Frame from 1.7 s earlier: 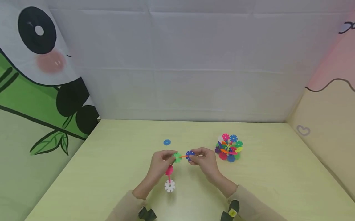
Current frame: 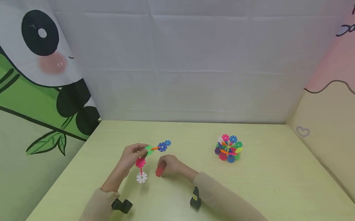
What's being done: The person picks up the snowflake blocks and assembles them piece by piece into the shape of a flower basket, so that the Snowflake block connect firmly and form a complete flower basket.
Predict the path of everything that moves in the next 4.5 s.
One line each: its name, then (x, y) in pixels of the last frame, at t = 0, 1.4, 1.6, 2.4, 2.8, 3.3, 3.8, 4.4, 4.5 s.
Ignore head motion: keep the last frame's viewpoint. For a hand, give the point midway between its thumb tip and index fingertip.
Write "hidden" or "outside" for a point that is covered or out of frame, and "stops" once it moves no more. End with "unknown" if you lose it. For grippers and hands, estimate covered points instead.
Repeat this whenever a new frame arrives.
curved chain of multicolored snowflake blocks: (149, 150) (173, 155) (174, 155) (181, 161) (180, 163) (180, 166) (156, 160) (142, 159) (142, 160)
red snowflake block: (159, 173) (194, 150) (194, 150) (195, 149) (196, 151) (196, 154) (172, 146) (158, 145) (158, 145)
left hand: (143, 148) (167, 154) (169, 154) (180, 149) (182, 150) (183, 152) (159, 146) (144, 145) (144, 145)
right hand: (156, 172) (190, 151) (190, 151) (191, 150) (192, 152) (189, 155) (178, 147) (166, 141) (165, 140)

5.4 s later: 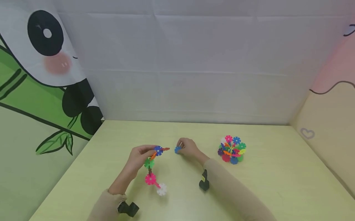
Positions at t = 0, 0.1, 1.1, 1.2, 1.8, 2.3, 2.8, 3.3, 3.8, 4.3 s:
curved chain of multicolored snowflake blocks: (149, 163) (154, 165) (173, 167) (174, 166) (173, 164) (173, 163) (178, 151) (185, 150) (192, 142) (188, 143)
red snowflake block: (166, 149) (171, 151) (191, 155) (191, 155) (189, 154) (189, 152) (197, 146) (199, 148) (200, 151) (202, 153)
light blue snowflake block: (178, 150) (183, 152) (198, 154) (198, 153) (196, 154) (196, 151) (204, 149) (207, 157) (210, 156) (205, 160)
left hand: (152, 148) (158, 150) (177, 153) (178, 153) (177, 151) (178, 150) (178, 151) (181, 151) (178, 147) (174, 149)
right hand: (173, 149) (178, 151) (192, 152) (192, 152) (191, 152) (190, 149) (197, 146) (191, 151) (197, 146) (210, 146)

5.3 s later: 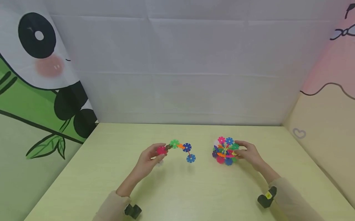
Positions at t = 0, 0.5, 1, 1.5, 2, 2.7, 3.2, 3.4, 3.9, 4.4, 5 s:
curved chain of multicolored snowflake blocks: (175, 144) (176, 135) (183, 136) (190, 136) (192, 139) (198, 140) (198, 142) (197, 141) (198, 141) stops
red snowflake block: (190, 153) (191, 144) (198, 144) (205, 146) (207, 149) (212, 151) (213, 152) (211, 151) (212, 150) stops
light blue snowflake block: (191, 158) (193, 148) (200, 149) (206, 151) (209, 155) (213, 155) (214, 155) (213, 155) (213, 154) (213, 151) (213, 151)
round multicolored snowflake block basket body: (226, 151) (206, 161) (193, 165) (195, 162) (195, 162) (195, 162) (195, 162) (195, 162) (195, 162) (198, 159) (199, 158)
left hand: (161, 150) (162, 142) (169, 142) (174, 141) (173, 151) (178, 150) (178, 150) (177, 150) (178, 151) stops
right hand: (229, 146) (209, 153) (197, 156) (201, 152) (204, 155) (209, 155) (209, 156) (208, 156) (208, 155) (208, 153) (208, 151)

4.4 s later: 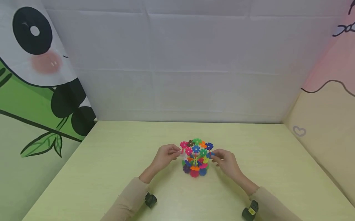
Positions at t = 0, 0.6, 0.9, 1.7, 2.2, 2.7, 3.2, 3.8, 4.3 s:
light blue snowflake block: (211, 155) (211, 154) (211, 154) (213, 155) (214, 149) (213, 152) (211, 151) (212, 151) (210, 142)
round multicolored snowflake block basket body: (195, 162) (196, 161) (196, 161) (198, 162) (198, 161) (198, 161) (198, 161) (196, 161) (198, 155)
right hand: (206, 156) (206, 154) (206, 155) (211, 157) (210, 149) (209, 152) (208, 151) (196, 167) (190, 161)

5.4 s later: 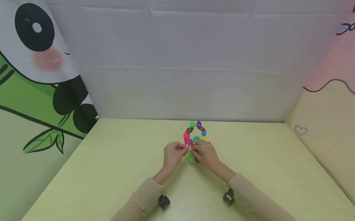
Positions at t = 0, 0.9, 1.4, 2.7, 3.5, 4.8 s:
curved chain of multicolored snowflake blocks: (192, 125) (192, 137) (193, 138) (194, 137) (191, 135) (185, 123)
red snowflake block: (202, 129) (206, 143) (207, 143) (206, 143) (203, 145) (195, 135)
light blue snowflake block: (204, 133) (208, 147) (208, 146) (206, 147) (203, 149) (195, 141)
round multicolored snowflake block basket body: (195, 149) (192, 157) (193, 157) (193, 156) (190, 154) (187, 149)
left hand: (182, 147) (172, 153) (178, 154) (174, 152) (192, 157) (188, 146)
right hand: (186, 151) (207, 146) (205, 145) (203, 147) (200, 149) (192, 141)

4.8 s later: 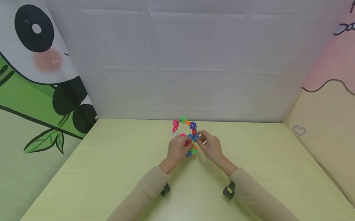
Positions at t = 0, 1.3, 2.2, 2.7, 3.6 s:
curved chain of multicolored snowflake blocks: (184, 120) (182, 120) (183, 127) stops
red snowflake block: (194, 131) (193, 132) (196, 139) stops
light blue snowflake block: (195, 137) (194, 138) (197, 144) stops
left hand: (187, 142) (186, 141) (185, 149) stops
right hand: (191, 137) (190, 138) (193, 144) stops

